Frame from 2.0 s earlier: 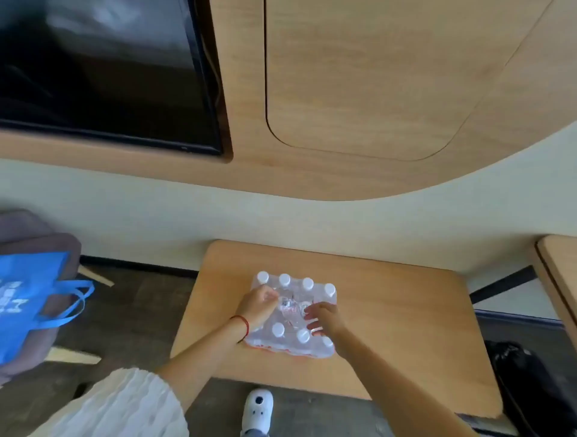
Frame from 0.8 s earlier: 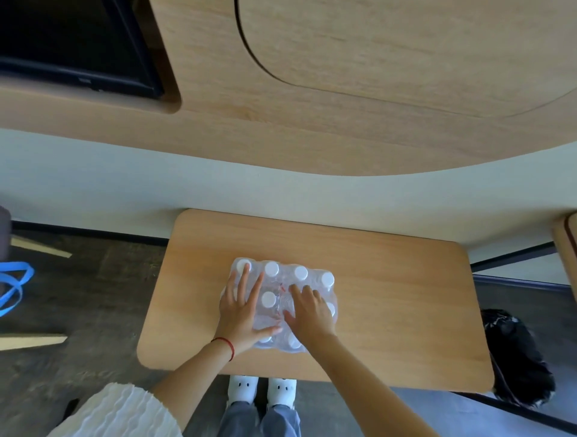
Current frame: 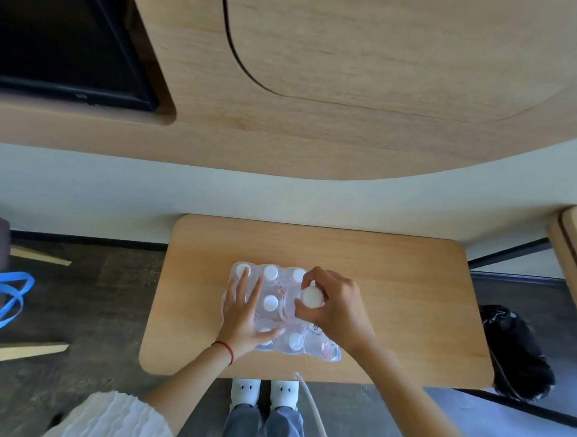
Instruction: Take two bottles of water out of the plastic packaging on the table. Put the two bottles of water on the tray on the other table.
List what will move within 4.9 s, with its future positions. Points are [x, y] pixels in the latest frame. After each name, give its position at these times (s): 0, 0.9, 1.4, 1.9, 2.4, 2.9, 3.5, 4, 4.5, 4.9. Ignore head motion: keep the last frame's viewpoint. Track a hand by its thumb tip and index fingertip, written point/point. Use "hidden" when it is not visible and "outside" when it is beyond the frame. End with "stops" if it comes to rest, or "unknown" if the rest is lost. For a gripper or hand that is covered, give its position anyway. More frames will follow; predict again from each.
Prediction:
clear water bottle with white cap and red label: [318, 326] [229, 306] [234, 310] [273, 308] outside outside outside outside outside outside
clear water bottle with white cap and red label: [270, 307] [269, 308] [284, 310] [383, 354] outside outside outside outside outside outside
left hand: [286, 328]/[265, 272] [252, 326]/[237, 285] [256, 327]/[242, 287] [303, 337]/[292, 286] outside outside outside outside outside outside
right hand: [299, 304]/[309, 291] [260, 313]/[261, 292] [272, 309]/[281, 289] [428, 284]/[406, 282] outside unknown

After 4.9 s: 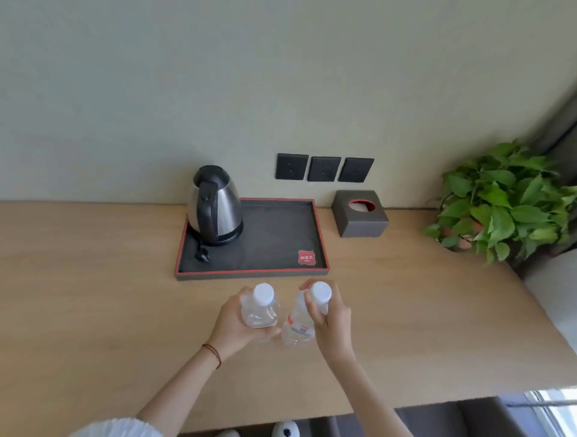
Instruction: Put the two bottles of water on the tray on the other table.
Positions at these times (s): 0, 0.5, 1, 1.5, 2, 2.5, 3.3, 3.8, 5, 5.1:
clear water bottle with white cap and red label: [261, 313] [271, 305] [275, 306] [276, 301] [276, 297] [276, 294] [271, 267] [271, 198] [276, 186] [276, 184]
clear water bottle with white cap and red label: [305, 316] [312, 303] [310, 303] [314, 253] [297, 196] [296, 187] stops
left hand: [282, 331]/[266, 302] [289, 322]/[272, 293] [299, 295]/[291, 279] [285, 283]/[277, 289] [285, 283]/[277, 288] [285, 280]/[277, 286] [279, 259]/[274, 245] [280, 180]/[268, 177] [286, 165]/[269, 158] [283, 172]/[278, 160]
right hand: [307, 290]/[305, 293] [310, 282]/[308, 281] [301, 293]/[322, 280] [317, 226]/[334, 221] [296, 173]/[301, 168] [304, 167]/[298, 160] [303, 165]/[300, 159] [306, 166]/[301, 161] [299, 167]/[296, 161] [300, 167]/[297, 162]

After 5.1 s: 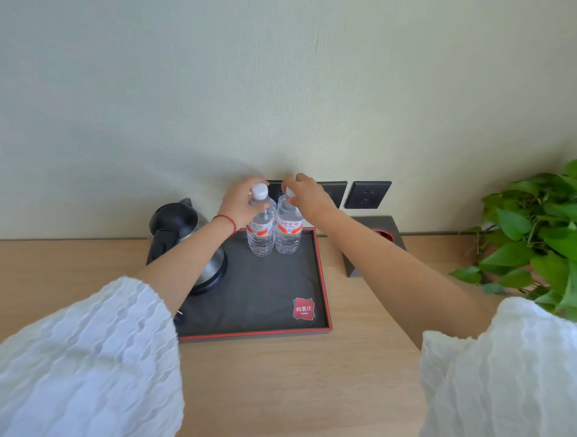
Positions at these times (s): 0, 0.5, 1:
left hand: [269, 206]/[263, 190] [269, 198]/[259, 187] [268, 209]/[250, 195]
right hand: [291, 198]/[287, 191] [288, 197]/[285, 190] [285, 203]/[280, 176]

